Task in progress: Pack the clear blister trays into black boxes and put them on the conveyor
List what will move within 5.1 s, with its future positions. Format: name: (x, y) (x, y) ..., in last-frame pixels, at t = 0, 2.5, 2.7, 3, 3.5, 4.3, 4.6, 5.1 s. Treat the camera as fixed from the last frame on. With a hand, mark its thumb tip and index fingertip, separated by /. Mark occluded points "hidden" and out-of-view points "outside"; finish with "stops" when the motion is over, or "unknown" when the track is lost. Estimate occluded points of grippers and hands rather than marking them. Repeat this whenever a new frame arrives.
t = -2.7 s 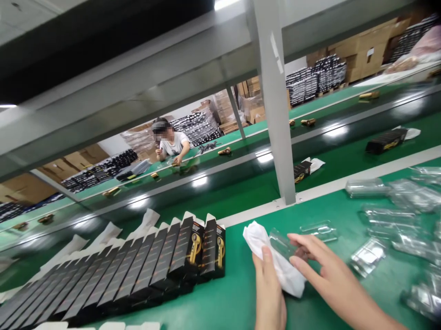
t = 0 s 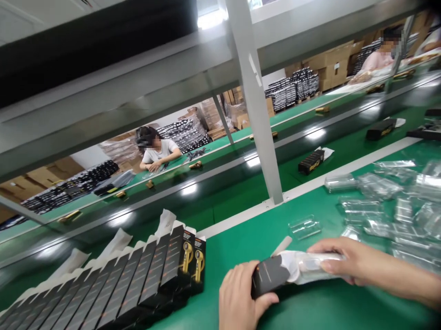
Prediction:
white wrapped product: (310, 267) (261, 186) stops
white wrapped product: (165, 225) (214, 207) (219, 205) (261, 269) (256, 256) (265, 246) (282, 233) (296, 234)
clear blister tray: (305, 227) (305, 227) (299, 234) (288, 247) (266, 262) (278, 254) (288, 235) (304, 238)
black product box: (269, 276) (241, 186) stops
black product box: (179, 258) (179, 258) (179, 258) (179, 258) (179, 258) (179, 258) (184, 255) (268, 281)
left hand: (279, 302)/(259, 264) (218, 198)/(219, 200) (224, 199)/(227, 200) (242, 243)/(257, 240) (254, 250)/(265, 238) (275, 256)/(263, 240) (193, 247)/(186, 241) (251, 307)/(253, 260)

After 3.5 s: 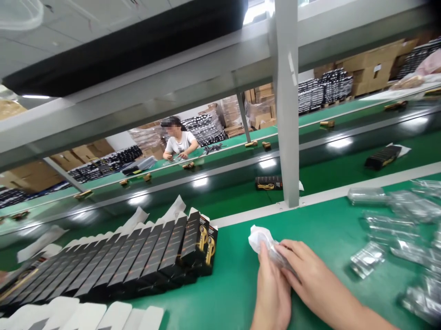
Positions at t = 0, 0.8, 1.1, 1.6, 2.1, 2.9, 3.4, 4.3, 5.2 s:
white wrapped product: (269, 248) (277, 242) (297, 234) (314, 237) (343, 286) (316, 241) (264, 186) (318, 175) (318, 175)
white wrapped product: (173, 210) (173, 210) (173, 210) (173, 210) (173, 210) (173, 210) (173, 210) (173, 210) (246, 195)
clear blister tray: (279, 256) (291, 251) (303, 236) (320, 240) (352, 291) hidden hidden hidden hidden
clear blister tray: hidden hidden hidden hidden hidden hidden hidden (305, 240) (295, 230)
black product box: (195, 238) (195, 238) (198, 237) (276, 278) (286, 278) (277, 250) (250, 179) (311, 169) (311, 169)
black product box: (208, 249) (208, 249) (208, 249) (208, 249) (208, 249) (208, 249) (232, 244) (276, 287) hidden
left hand: (266, 244)/(277, 236) (286, 254)/(274, 238) (208, 230)/(202, 224) (257, 295)/(263, 253) (292, 306)/(271, 268) (252, 264)/(236, 239) (234, 252)/(225, 240) (274, 311)/(274, 258) (245, 197)/(241, 198)
right hand: (286, 265)/(272, 250) (294, 257)/(284, 241) (305, 234)/(297, 226) (321, 237)/(310, 229) (357, 281)/(342, 282) (300, 237)/(302, 247) (256, 184)/(253, 191) (326, 259)/(321, 281) (301, 242)/(304, 241)

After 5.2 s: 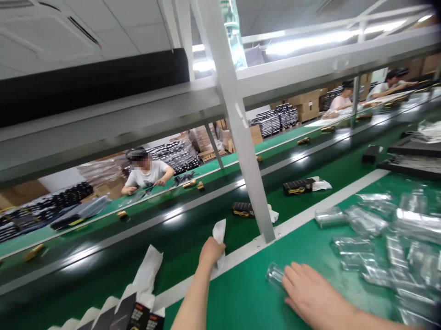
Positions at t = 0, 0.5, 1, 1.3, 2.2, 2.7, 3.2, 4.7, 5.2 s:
white wrapped product: (219, 242) (206, 249) (230, 299) (231, 312) (264, 322) (313, 292) outside (239, 219) (239, 219)
white wrapped product: (147, 269) (147, 269) (147, 269) (147, 269) (147, 269) (147, 269) (147, 269) (220, 236) (230, 262)
clear blister tray: (278, 277) (276, 287) (292, 296) (294, 301) outside (325, 303) outside hidden hidden
black product box: hidden hidden outside outside outside outside outside (210, 243) (210, 243)
left hand: (221, 239)/(217, 241) (219, 246)/(219, 250) (221, 293)/(228, 281) (222, 305)/(222, 287) (258, 329)/(251, 293) outside outside (222, 227)/(216, 227) unknown
right hand: (287, 294)/(290, 292) (293, 291)/(300, 298) (315, 303)/(314, 311) (310, 293)/(316, 306) outside/(264, 304) (332, 310)/(313, 285) outside unknown

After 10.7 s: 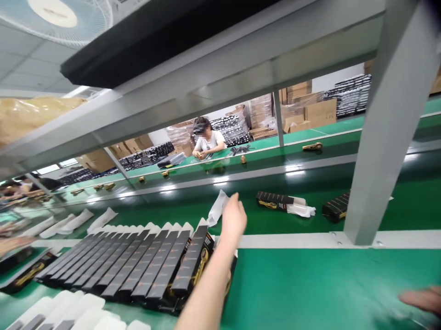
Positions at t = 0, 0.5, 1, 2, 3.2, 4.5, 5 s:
white wrapped product: (218, 208) (242, 210) outside outside outside (299, 203) (327, 191)
clear blister tray: (393, 307) (375, 292) (360, 278) (350, 299) outside hidden hidden
black product box: (193, 259) (193, 259) (193, 259) (193, 259) outside (281, 204) (298, 195)
left hand: (243, 204)/(240, 198) (246, 206)/(241, 205) (321, 271)/(309, 258) unknown

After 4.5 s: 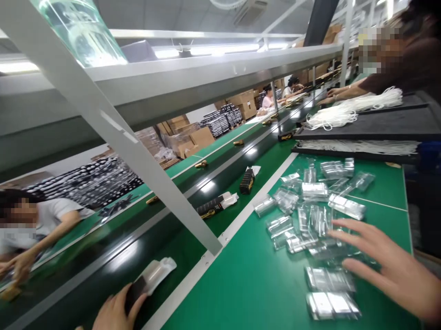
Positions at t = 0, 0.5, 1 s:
white wrapped product: (158, 272) (161, 254) (161, 254)
black product box: (136, 293) (126, 286) (126, 286)
bunch of clear blister trays: (331, 293) (273, 278) (272, 279)
right hand: (347, 265)/(330, 237) (287, 320)/(271, 277) (311, 206)/(300, 200)

